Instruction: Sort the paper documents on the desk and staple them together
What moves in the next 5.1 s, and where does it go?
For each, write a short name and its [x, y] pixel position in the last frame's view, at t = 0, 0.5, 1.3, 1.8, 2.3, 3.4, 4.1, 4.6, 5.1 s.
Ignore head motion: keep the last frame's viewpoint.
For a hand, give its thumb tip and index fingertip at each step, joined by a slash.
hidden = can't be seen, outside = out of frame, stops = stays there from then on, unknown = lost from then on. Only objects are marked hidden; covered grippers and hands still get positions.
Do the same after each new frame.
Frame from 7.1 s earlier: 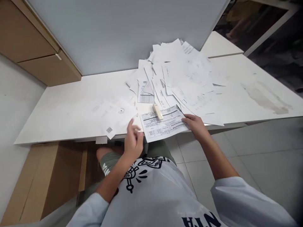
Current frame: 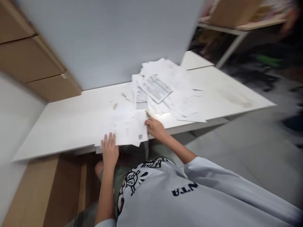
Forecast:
cream stapler: [151, 115] [151, 115] [151, 115] [151, 115] [151, 115] [153, 121] [146, 120] [141, 118] [161, 120]
white sheets with QR code: [130, 128] [134, 122] [142, 112] [143, 131] [141, 142] [131, 139] [137, 133] [130, 129] hidden

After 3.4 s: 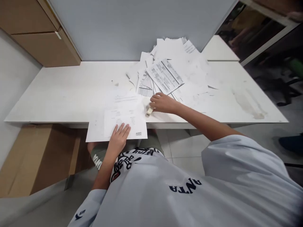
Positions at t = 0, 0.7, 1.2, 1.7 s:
cream stapler: [151, 109] [143, 106] [138, 103] [159, 110]
white sheets with QR code: [124, 122] [130, 118] [124, 113] hidden
left hand: [123, 136]/[132, 126] [131, 130]/[140, 123] [123, 125]/[134, 117] [108, 21]/outside
right hand: [153, 108]/[151, 108] [134, 100]/[133, 94] [131, 99]/[130, 92] [167, 152]/[161, 148]

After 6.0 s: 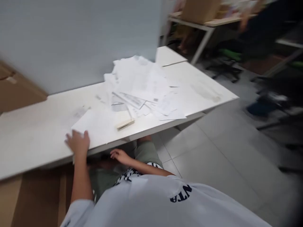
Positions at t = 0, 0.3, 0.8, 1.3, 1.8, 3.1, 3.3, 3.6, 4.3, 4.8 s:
white sheets with printed paragraphs: hidden [99, 131] [101, 144] [109, 148] [114, 150] [99, 180] [97, 181] [91, 186] [101, 176] [107, 145]
right hand: [109, 152]/[110, 155] [113, 142]/[110, 149] [109, 152]/[110, 149] [122, 154]/[123, 150] [129, 153]/[130, 144] [94, 166]/[93, 147] [112, 177]/[113, 167] [110, 168]/[109, 164] [114, 166]/[116, 163] [122, 130]/[119, 119]

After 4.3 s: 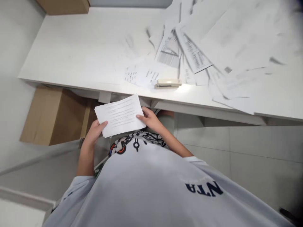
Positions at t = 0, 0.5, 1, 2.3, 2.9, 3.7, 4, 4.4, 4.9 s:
white sheets with printed paragraphs: [120, 116] [136, 91] [140, 87] [141, 99] [138, 102] [220, 10] [225, 15] [234, 24] [234, 24]
white sheets with handwritten notes: [141, 74] [141, 74] [141, 74] [141, 74] [141, 74] [141, 74] [141, 74] [128, 76] [120, 75]
blank white sheet: hidden hidden hidden hidden hidden hidden hidden [103, 75] [75, 70]
left hand: [108, 122]/[107, 117] [121, 93]/[120, 91] [128, 68]/[122, 53] [141, 101]/[155, 99] [124, 89]/[135, 84] [135, 73]/[136, 51] [131, 74]/[131, 59] [106, 72]/[99, 61] [99, 77]/[96, 66]
right hand: [136, 114]/[137, 113] [167, 80]/[169, 63] [142, 83]/[135, 74] [146, 76]/[146, 75] [144, 102]/[136, 85] [231, 10]/[228, 20] unknown

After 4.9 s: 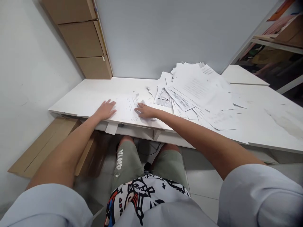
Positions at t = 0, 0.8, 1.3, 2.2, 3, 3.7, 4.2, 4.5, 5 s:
cream stapler: hidden hidden [163, 112] [169, 112] [172, 112] [171, 112] [171, 112] [172, 111] [169, 113]
white sheets with handwritten notes: [133, 110] [138, 111] [139, 112] [148, 112] [149, 111] [151, 107] [149, 112] [151, 111] [152, 112]
left hand: [115, 111]/[114, 105] [125, 125]/[133, 119] [143, 129]/[143, 118] [144, 126]/[146, 120] [148, 128]/[150, 119] [150, 122]/[151, 116] [156, 125]/[157, 122] [155, 126]/[157, 120] [151, 128]/[158, 126]
right hand: [138, 117]/[134, 109] [149, 116]/[148, 108] [163, 113]/[160, 106] [171, 119]/[164, 110] [173, 118]/[168, 110] [172, 120]/[166, 112] [173, 118]/[167, 111] [174, 118]/[168, 111] [172, 119]/[165, 114]

